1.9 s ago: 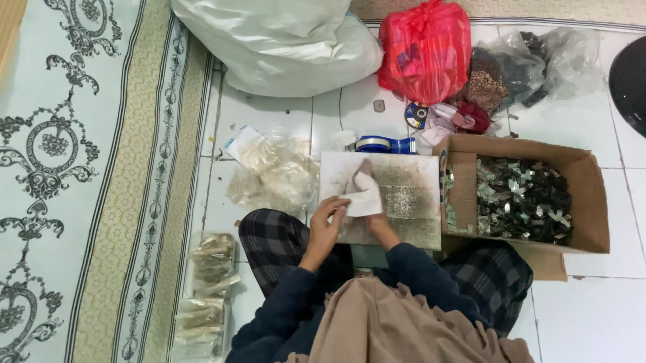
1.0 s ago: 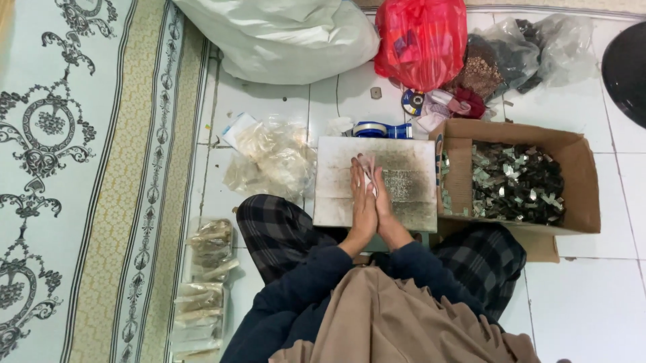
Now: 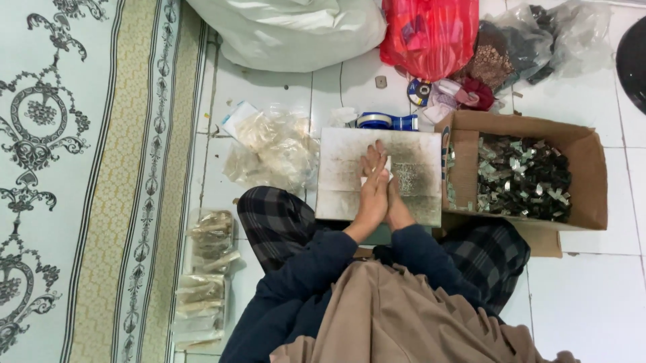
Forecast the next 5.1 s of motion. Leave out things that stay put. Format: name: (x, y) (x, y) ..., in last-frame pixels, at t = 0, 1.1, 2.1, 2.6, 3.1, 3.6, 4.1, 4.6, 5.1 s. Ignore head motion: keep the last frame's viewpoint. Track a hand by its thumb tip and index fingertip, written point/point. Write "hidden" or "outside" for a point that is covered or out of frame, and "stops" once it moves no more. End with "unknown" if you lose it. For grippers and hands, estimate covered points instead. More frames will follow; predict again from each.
small pinkish-brown and white cloth: (376, 169) (351, 109) (344, 107) stops
handful of small metal plates: hidden hidden hidden hidden hidden (469, 169) (464, 173) (461, 156) (460, 156)
left hand: (387, 168)/(386, 145) (358, 84)/(347, 76) (442, 187)/(439, 188) (442, 186)/(437, 188) (439, 186)/(436, 191) (464, 163)/(472, 160) (464, 163)/(469, 153) (465, 157)/(470, 148) (465, 157)/(470, 150)
right hand: (380, 156)/(367, 149) (425, 188)/(417, 179) (457, 197)/(454, 200) (460, 196)/(454, 198) (463, 195)/(456, 199) (471, 170)/(470, 169) (470, 177)/(472, 165) (442, 196)/(441, 194) (445, 196)/(445, 195)

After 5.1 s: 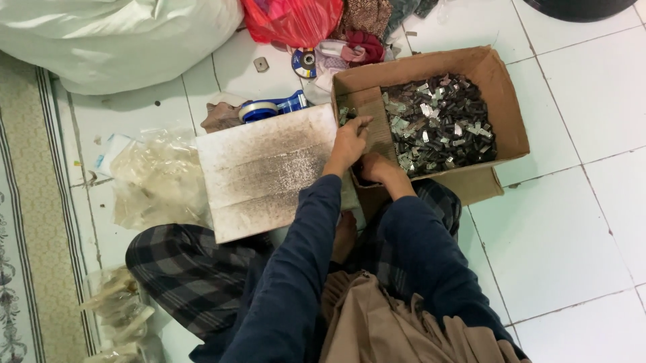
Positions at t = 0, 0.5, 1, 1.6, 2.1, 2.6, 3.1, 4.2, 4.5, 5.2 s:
handful of small metal plates: (362, 128) (362, 139) (373, 142) (370, 139) (370, 139) (370, 140) (369, 140) (358, 144) (288, 157) (269, 168)
left hand: (367, 128)/(371, 117) (354, 116)/(360, 108) (368, 140)/(368, 126) (368, 141)/(363, 125) (366, 142)/(362, 125) (368, 143)/(364, 124) (364, 148)/(361, 126) (346, 153)/(348, 129) (272, 162)/(273, 141) (373, 154)/(380, 142)
right hand: (363, 176)/(366, 173) (363, 150)/(364, 146) (378, 136)/(376, 131) (378, 141)/(383, 124) (380, 143)/(385, 124) (381, 142)/(385, 125) (380, 142)/(384, 125) (370, 143)/(371, 128) (296, 157)/(288, 147) (379, 150)/(375, 141)

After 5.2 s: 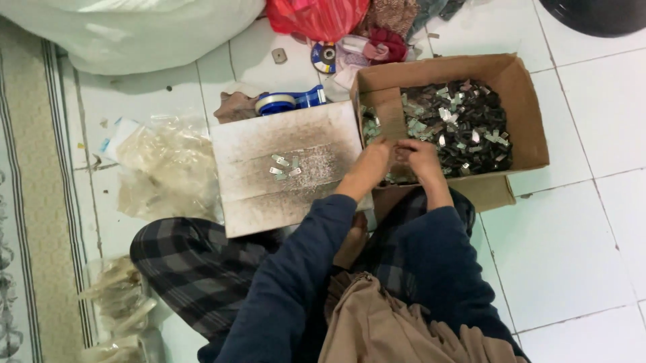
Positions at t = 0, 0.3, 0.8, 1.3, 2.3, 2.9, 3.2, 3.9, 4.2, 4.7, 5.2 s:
handful of small metal plates: hidden hidden hidden hidden (392, 143) (392, 141) (386, 132) (384, 131) (382, 127) (391, 132) (392, 130)
left hand: (391, 156)/(399, 144) (380, 164)/(380, 155) (381, 172)/(378, 173) (382, 167)/(384, 173) (394, 137)/(398, 130) (396, 135)/(399, 127) (387, 127)/(390, 118) (378, 126)/(387, 116) (376, 123)/(384, 113) (385, 120)/(386, 112) (389, 130)/(392, 119)
right hand: (397, 152)/(393, 143) (396, 162)/(394, 165) (398, 162)/(395, 171) (399, 163)/(394, 173) (404, 141)/(403, 136) (403, 143)/(400, 133) (375, 154)/(383, 145) (377, 168)/(376, 162) (379, 155)/(379, 153) (400, 135)/(400, 129) (399, 132)/(400, 129)

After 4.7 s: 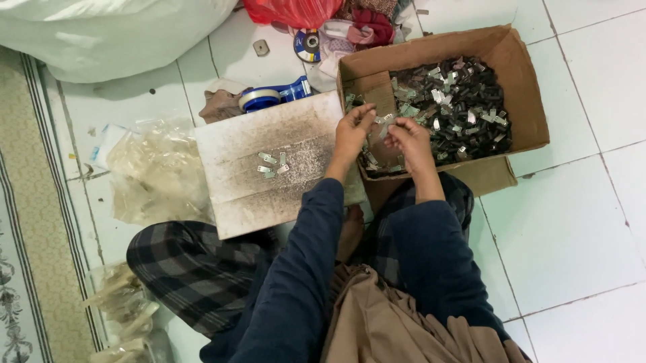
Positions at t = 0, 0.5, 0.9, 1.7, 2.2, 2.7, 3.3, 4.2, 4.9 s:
handful of small metal plates: (383, 122) (383, 120) (384, 120) (382, 124) (350, 135) (295, 153) (282, 165) hidden hidden
handful of small metal plates: hidden hidden hidden hidden hidden hidden hidden (391, 150) (388, 125)
left hand: (372, 112)/(374, 103) (378, 122)/(380, 109) (380, 126)/(383, 111) (373, 122)/(382, 112) (340, 137)/(345, 125) (268, 155)/(273, 139) (379, 158)/(380, 159) (377, 134)/(378, 139) (386, 120)/(388, 114)
right hand: (389, 126)/(390, 120) (388, 123)/(389, 119) (391, 121)/(390, 117) (390, 121)/(390, 118) (347, 135)/(347, 131) (313, 148)/(307, 141) (387, 161)/(386, 154) (387, 143)/(388, 138) (395, 128)/(396, 119)

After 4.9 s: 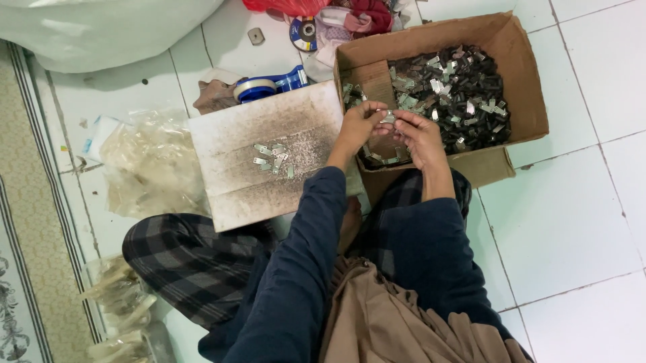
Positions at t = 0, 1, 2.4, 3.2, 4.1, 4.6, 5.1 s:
handful of small metal plates: (388, 118) (281, 154) (274, 162) hidden hidden hidden hidden
handful of small metal plates: hidden hidden hidden (384, 121) (381, 114) (377, 115) (290, 150)
left hand: (385, 113)/(387, 107) (275, 163)/(272, 148) (371, 150)/(369, 156) (383, 117)/(384, 111) (374, 108)/(376, 103) (373, 112)/(374, 107) (274, 155)/(279, 142)
right hand: (394, 122)/(395, 112) (292, 153)/(280, 145) (386, 150)/(385, 158) (394, 116)/(392, 112) (394, 119)/(395, 104) (389, 118)/(388, 107) (301, 146)/(292, 139)

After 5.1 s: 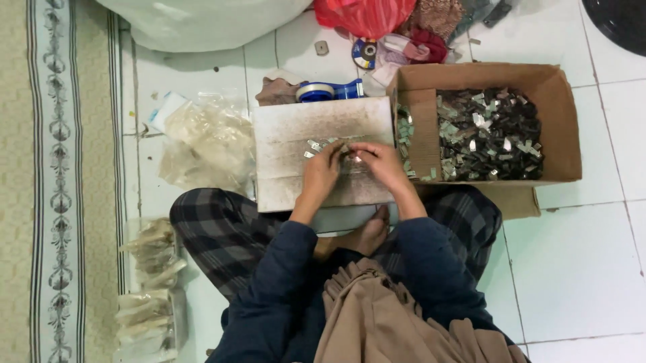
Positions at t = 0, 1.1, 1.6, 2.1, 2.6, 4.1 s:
small clear plastic bag: hidden hidden (222, 161) (209, 170) (236, 207) (236, 205)
left hand: (335, 155)/(341, 145) (265, 155)/(267, 139) (223, 170)/(202, 154) (199, 167)/(197, 160) (187, 228)/(191, 233) (231, 185)/(233, 188)
right hand: (359, 152)/(351, 144) (293, 147)/(290, 142) (219, 180)/(220, 175) (219, 167)/(214, 151) (262, 161)/(254, 170) (230, 209)/(233, 187)

